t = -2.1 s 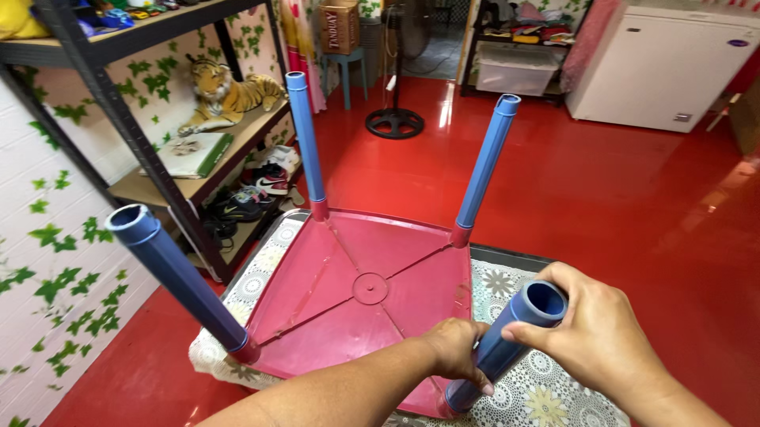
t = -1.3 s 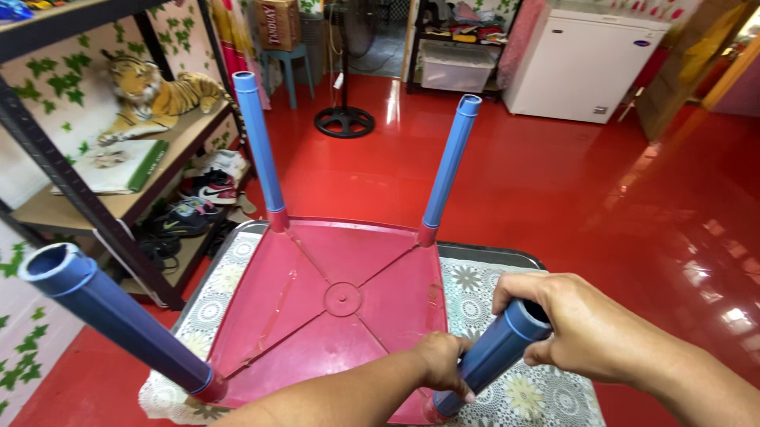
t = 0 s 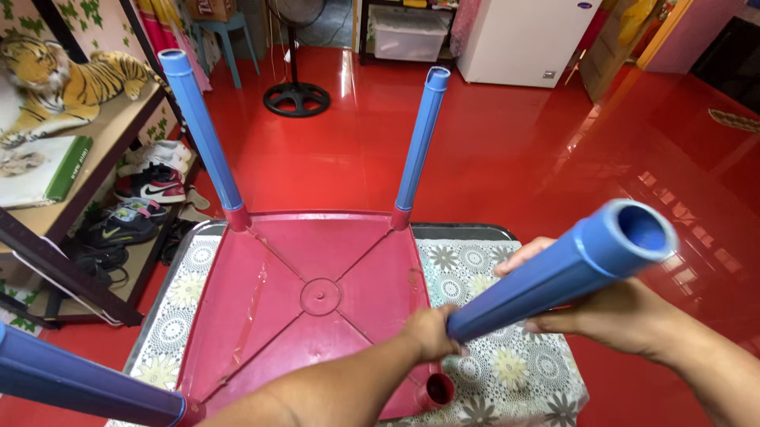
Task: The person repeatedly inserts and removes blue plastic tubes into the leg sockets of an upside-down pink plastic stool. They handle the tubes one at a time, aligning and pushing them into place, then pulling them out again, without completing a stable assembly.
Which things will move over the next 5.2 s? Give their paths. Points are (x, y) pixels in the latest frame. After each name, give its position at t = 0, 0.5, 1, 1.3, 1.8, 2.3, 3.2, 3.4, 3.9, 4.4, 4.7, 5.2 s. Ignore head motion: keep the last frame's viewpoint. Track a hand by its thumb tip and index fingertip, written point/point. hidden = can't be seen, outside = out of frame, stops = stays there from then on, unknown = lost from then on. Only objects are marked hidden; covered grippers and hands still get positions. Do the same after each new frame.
blue plastic tube: (544, 280) (513, 270) (482, 291) (491, 305) (488, 328) (458, 326) (454, 319) (456, 308) stops
blue plastic tube: (420, 142) (420, 142) (420, 142) (420, 142) (420, 142) (420, 142) (420, 142) (420, 142) (420, 142) (431, 131) stops
left hand: (467, 358)/(459, 314) (427, 198)/(445, 163) (438, 205)/(466, 163) (429, 277)/(443, 225) (410, 326)/(408, 284) (410, 348)/(404, 306) (410, 322)/(404, 283) (411, 290)/(404, 253) (426, 180)/(414, 148) (436, 130)/(418, 102) (445, 124)/(430, 109) (441, 136)/(433, 113)
right hand: (523, 329)/(505, 272) (554, 273)/(542, 237) (501, 326)/(513, 310) (505, 361)/(513, 345) (496, 361)/(506, 349) (466, 359)/(475, 348) (466, 338)/(483, 322) (469, 304)/(487, 289) (443, 120)/(466, 114) (439, 95)/(445, 87) (429, 91)/(447, 89) (440, 103)/(440, 83)

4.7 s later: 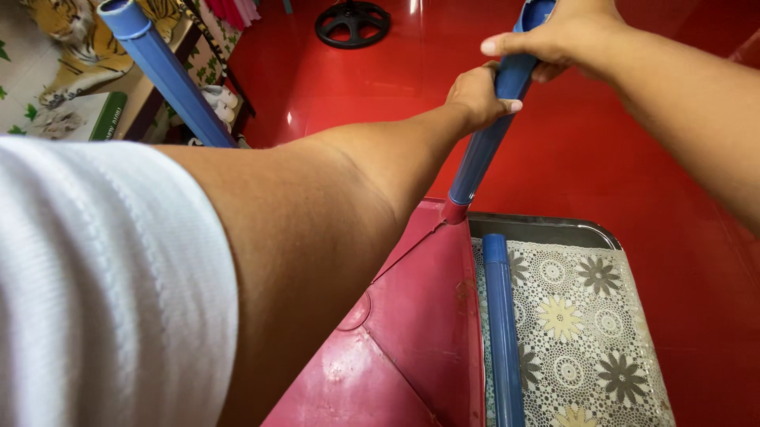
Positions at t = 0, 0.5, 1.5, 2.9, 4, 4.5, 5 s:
blue plastic tube: (496, 114) (495, 120) (496, 108) (485, 101) (483, 112) (490, 98) (493, 93)
left hand: (522, 108)/(503, 77) (513, 124)/(508, 82) (494, 130)/(486, 98) (442, 245)/(432, 213) (451, 218)/(406, 162) (453, 201)/(420, 154) (507, 104)/(483, 68)
right hand: (502, 53)/(536, 47) (519, 74)/(525, 36) (498, 67)/(540, 44) (495, 49)/(532, 22) (494, 65)/(528, 34) (515, 65)/(518, 29) (513, 39)/(528, 20)

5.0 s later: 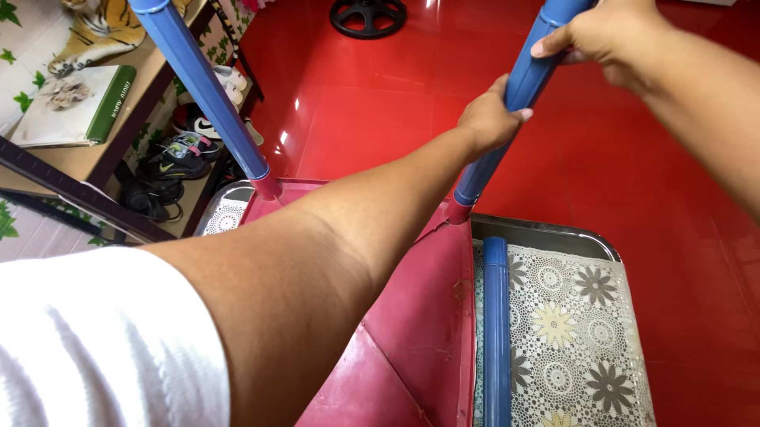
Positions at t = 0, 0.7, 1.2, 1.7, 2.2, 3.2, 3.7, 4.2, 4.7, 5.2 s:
blue plastic tube: (514, 101) (614, 168) (660, 246) (564, 381) (529, 380) (517, 383) stops
left hand: (528, 113)/(505, 73) (551, 78)/(493, 76) (699, 216)/(630, 99) (504, 397)/(488, 309) (478, 421)/(459, 340) (440, 420)/(428, 336) (376, 389)/(349, 302) (296, 410)/(262, 322) outside/(146, 376) outside
right hand: (541, 46)/(558, 26) (671, 271)/outside (612, 403)/(636, 366) outside outside (526, 424)/(573, 369) (462, 385)/(500, 309) (379, 408)/(403, 318) outside/(212, 337) outside

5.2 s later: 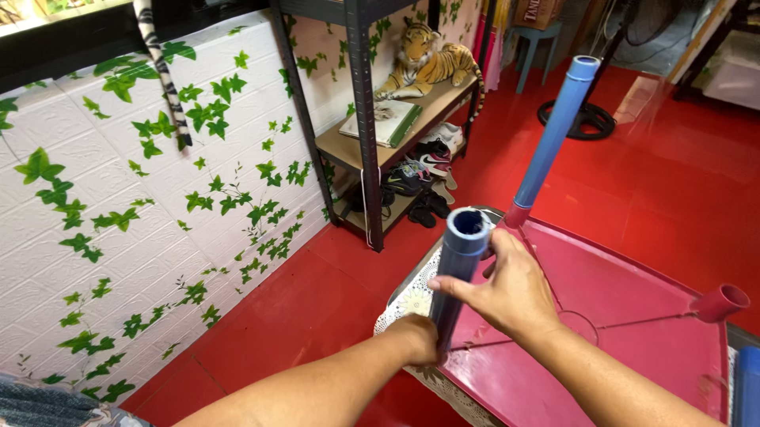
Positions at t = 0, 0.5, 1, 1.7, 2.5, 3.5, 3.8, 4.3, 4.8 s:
blue plastic tube: (452, 287) (450, 285) (455, 286) (446, 287) (449, 289) (426, 280) (475, 314) (457, 292) (454, 297)
left hand: (444, 363)/(429, 353) (453, 334)/(449, 292) (452, 335)/(451, 286) (452, 337)/(450, 295) (459, 336)/(459, 299) (435, 344)/(446, 354) (433, 344)/(439, 356) (440, 340)/(449, 345) (424, 339)/(437, 345)
right hand: (436, 287)/(482, 255) (440, 290)/(448, 246) (438, 268)/(460, 228) (433, 279)/(432, 245) (426, 274)/(433, 245) (421, 298)/(425, 258) (469, 288)/(475, 306) (441, 293)/(423, 304) (436, 298)/(420, 316)

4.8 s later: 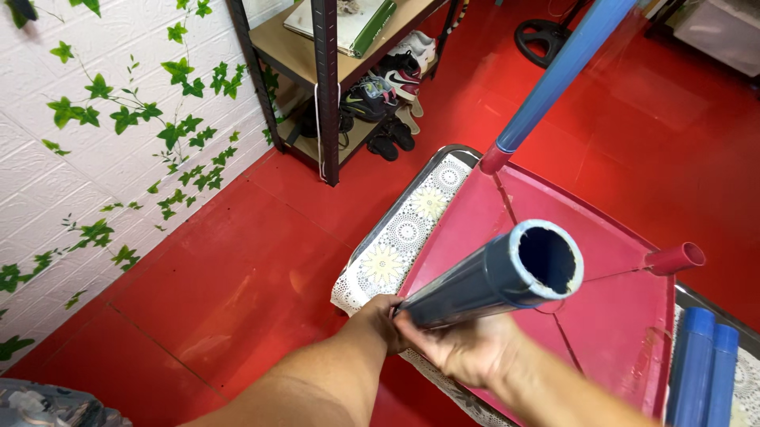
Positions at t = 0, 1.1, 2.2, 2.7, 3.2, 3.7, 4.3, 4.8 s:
blue plastic tube: (473, 288) (496, 289) (489, 291) (526, 262) (563, 298) (580, 373) (728, 391) outside
left hand: (404, 301)/(417, 307) (413, 295)/(431, 307) (402, 297)/(419, 307) (410, 296)/(424, 304) (404, 285)/(409, 296) (554, 229)/(520, 242) (746, 240)/(713, 249) outside
right hand: (443, 280)/(419, 299) (437, 278)/(427, 296) (435, 272)/(425, 295) (438, 288)/(420, 297) (508, 270)/(499, 284) (589, 272)/(591, 271) outside outside

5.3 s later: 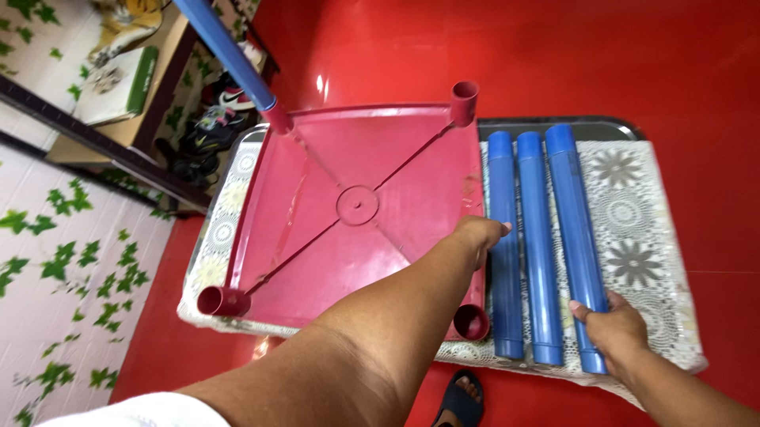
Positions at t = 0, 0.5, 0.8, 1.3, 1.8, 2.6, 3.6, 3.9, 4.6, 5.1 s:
blue plastic tube: (578, 247) (563, 247) (565, 247) (553, 251) (553, 251) hidden hidden hidden hidden hidden
blue plastic tube: (217, 36) (217, 36) (217, 36) (217, 36) (217, 36) (217, 36) (211, 18) (209, 13) (224, 24) (219, 26)
left hand: (510, 225)/(487, 232) (486, 233)/(464, 241) (473, 219)/(456, 228) (372, 201)/(348, 198) (256, 176)/(215, 124) (211, 113)/(183, 69) (295, 171)/(283, 147) (290, 156)/(279, 126) (283, 96)/(272, 91) (279, 105)/(271, 91)
right hand: (573, 306)/(590, 299) (556, 302)/(582, 291) (563, 290)/(597, 286) (545, 232)/(591, 206) (326, 173)/(336, 104) (224, 91)/(230, 29) unknown

